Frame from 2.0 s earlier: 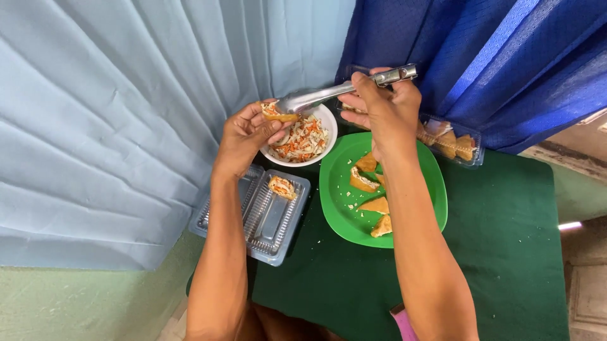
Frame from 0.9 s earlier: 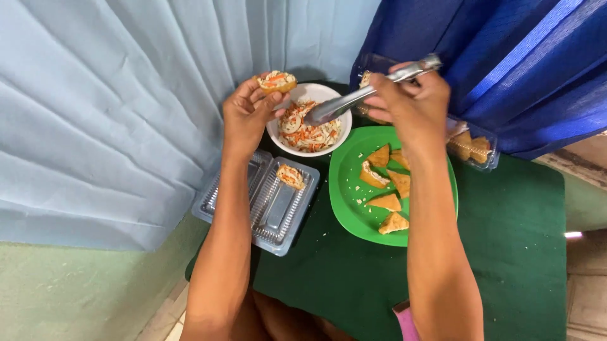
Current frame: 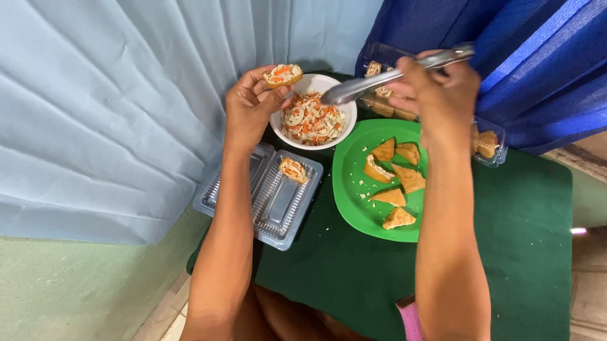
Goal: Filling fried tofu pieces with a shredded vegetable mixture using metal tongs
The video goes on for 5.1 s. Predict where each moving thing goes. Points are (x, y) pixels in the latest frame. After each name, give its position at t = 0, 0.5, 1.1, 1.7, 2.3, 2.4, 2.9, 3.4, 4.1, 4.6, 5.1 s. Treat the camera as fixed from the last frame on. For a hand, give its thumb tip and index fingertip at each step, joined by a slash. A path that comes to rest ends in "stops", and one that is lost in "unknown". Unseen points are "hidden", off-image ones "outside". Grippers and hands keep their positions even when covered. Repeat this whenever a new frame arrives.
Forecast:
metal tongs: (394, 75) (391, 60) (393, 61) (387, 61) (380, 63) (382, 63) (387, 74) (372, 80) (408, 63) (383, 73) (363, 84)
stuffed fried tofu piece: (283, 76) (290, 83) (294, 84) (297, 87) (298, 88) (296, 87) (281, 77) (282, 77) (291, 87) (277, 76) (279, 77)
left hand: (284, 91)/(277, 69) (292, 99)/(288, 71) (295, 99)/(293, 71) (298, 99)/(294, 72) (296, 100)/(295, 75) (295, 98)/(295, 74) (282, 92)/(279, 74) (283, 94)/(280, 74) (287, 104)/(289, 76) (277, 87)/(273, 67) (280, 87)/(275, 68)
right hand: (405, 63)/(418, 57) (412, 49)/(423, 47) (411, 51)/(426, 44) (414, 44)/(425, 46) (404, 46)/(417, 50) (409, 45)/(418, 51) (394, 65)/(417, 60) (370, 74)/(389, 66) (420, 53)/(444, 46) (382, 65)/(406, 53) (362, 75)/(378, 64)

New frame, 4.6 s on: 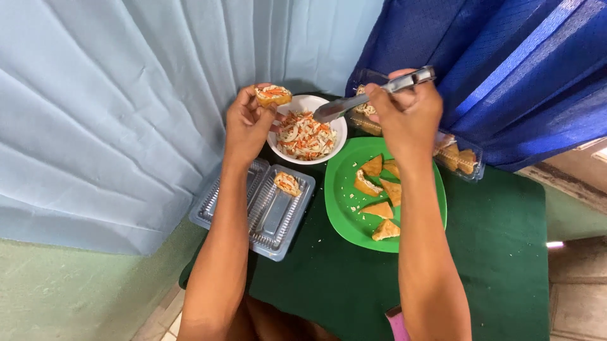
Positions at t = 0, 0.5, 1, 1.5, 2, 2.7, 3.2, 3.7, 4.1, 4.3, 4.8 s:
metal tongs: (370, 95) (352, 104) (388, 79) (366, 84) (356, 95) (355, 92) (367, 98) (333, 109) (313, 117) (338, 104) (317, 116)
stuffed fried tofu piece: (273, 96) (274, 96) (285, 107) (288, 112) (293, 114) (294, 114) (259, 94) (265, 95) stops
left hand: (273, 105)/(269, 87) (275, 106)/(271, 88) (279, 118)/(285, 98) (280, 121)/(294, 108) (294, 120)/(296, 99) (296, 121)/(296, 101) (266, 102)/(260, 86) (271, 103)/(267, 89) stops
right hand: (369, 88)/(390, 78) (351, 96)/(366, 87) (401, 74)/(421, 63) (381, 81)/(400, 65) (373, 80)/(385, 81) (375, 76)/(381, 80) (377, 86)/(397, 85) (334, 102)/(351, 92) (310, 114)/(328, 98) (334, 103)/(349, 88) (317, 109)/(332, 104)

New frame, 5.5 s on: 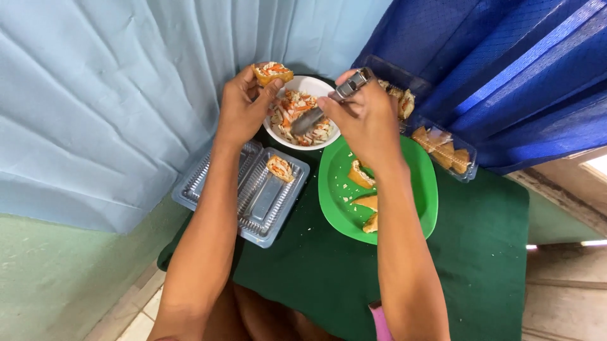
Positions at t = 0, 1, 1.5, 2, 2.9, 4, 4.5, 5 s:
metal tongs: (329, 103) (372, 86) (371, 87) (382, 68) (365, 78) (374, 89) (373, 89) (369, 92)
stuffed fried tofu piece: (273, 73) (281, 76) (285, 77) (292, 86) (293, 94) (280, 76) stops
left hand: (282, 81)/(276, 68) (286, 86)/(278, 77) (286, 91)/(282, 71) (294, 100)/(286, 83) (294, 103)/(290, 84) (283, 84)/(271, 89) stops
right hand: (320, 103)/(336, 86) (370, 81)/(391, 72) (373, 80)/(390, 74) (402, 53)/(420, 51) (390, 65)/(403, 67) (380, 79)/(397, 73) (380, 78)/(395, 74) (373, 81)/(387, 77)

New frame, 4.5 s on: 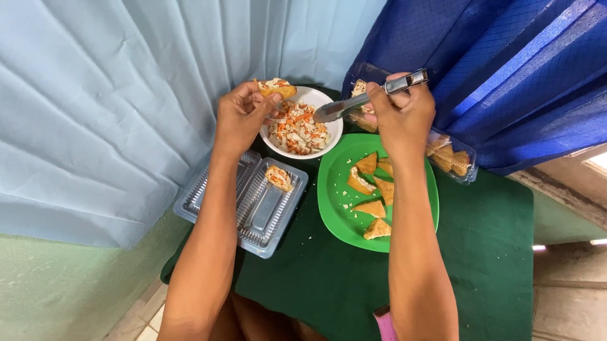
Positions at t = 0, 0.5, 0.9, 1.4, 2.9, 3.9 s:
metal tongs: (367, 97) (364, 99) (360, 99) (376, 87) (365, 83) (350, 104)
stuffed fried tofu piece: (276, 89) (276, 90) (276, 90) (281, 94) (290, 101) (277, 92)
left hand: (279, 95)/(268, 102) (279, 95)/(267, 103) (280, 95)/(267, 102) (284, 104)/(274, 98) (291, 111)/(285, 98) (278, 99)/(272, 93)
right hand: (373, 86)/(389, 80) (367, 89)/(381, 84) (364, 89)/(380, 85) (397, 74)/(408, 74) (390, 69)/(401, 72) (354, 93)/(369, 90)

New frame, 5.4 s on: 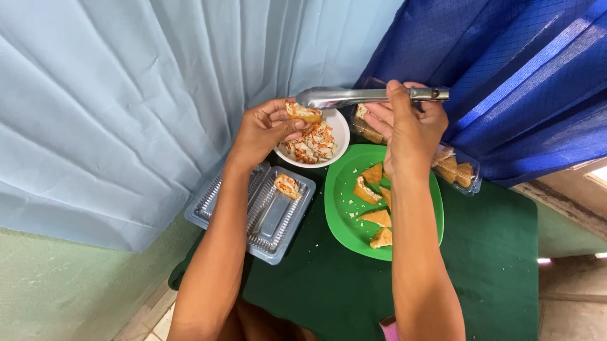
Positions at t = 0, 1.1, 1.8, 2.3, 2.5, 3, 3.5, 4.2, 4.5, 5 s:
metal tongs: (372, 96) (369, 101) (398, 92) (332, 122) (363, 112) (355, 113) (348, 115) (337, 118) (357, 115) (354, 113)
stuffed fried tofu piece: (303, 114) (297, 113) (295, 103) (286, 101) (287, 99) stops
left hand: (304, 122)/(298, 103) (301, 121)/(297, 106) (294, 113)/(290, 103) (286, 108)/(280, 108) (287, 105)/(282, 105) stops
right hand: (396, 80)/(408, 85) (387, 88)/(398, 92) (427, 77)/(433, 85) (331, 121)/(346, 111) (360, 109)/(374, 101) (351, 104)/(371, 96) (344, 114)/(360, 104) (330, 118)/(342, 109) (350, 107)/(374, 112) (356, 105)/(366, 105)

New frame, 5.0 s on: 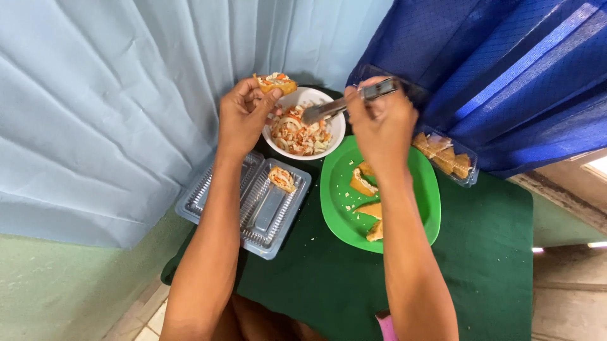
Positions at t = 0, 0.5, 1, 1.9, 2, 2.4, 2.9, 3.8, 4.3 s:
metal tongs: (348, 100) (350, 98) (371, 98) (385, 97) (391, 92) (393, 90) (369, 101) (372, 100) (406, 76)
left hand: (278, 90)/(271, 91) (278, 92)/(271, 90) (282, 93)/(275, 91) (284, 99)/(278, 92) (285, 103)/(280, 86) (283, 100)/(277, 83) (283, 99)/(278, 85) (284, 101)/(280, 85) (284, 104)/(277, 85)
right hand: (349, 91)/(359, 91) (356, 89)/(367, 86) (376, 88)/(386, 87) (392, 84)/(402, 79) (405, 79)/(411, 75) (410, 76)/(418, 73) (369, 91)/(382, 88) (376, 91)/(386, 86) (435, 67)/(435, 66)

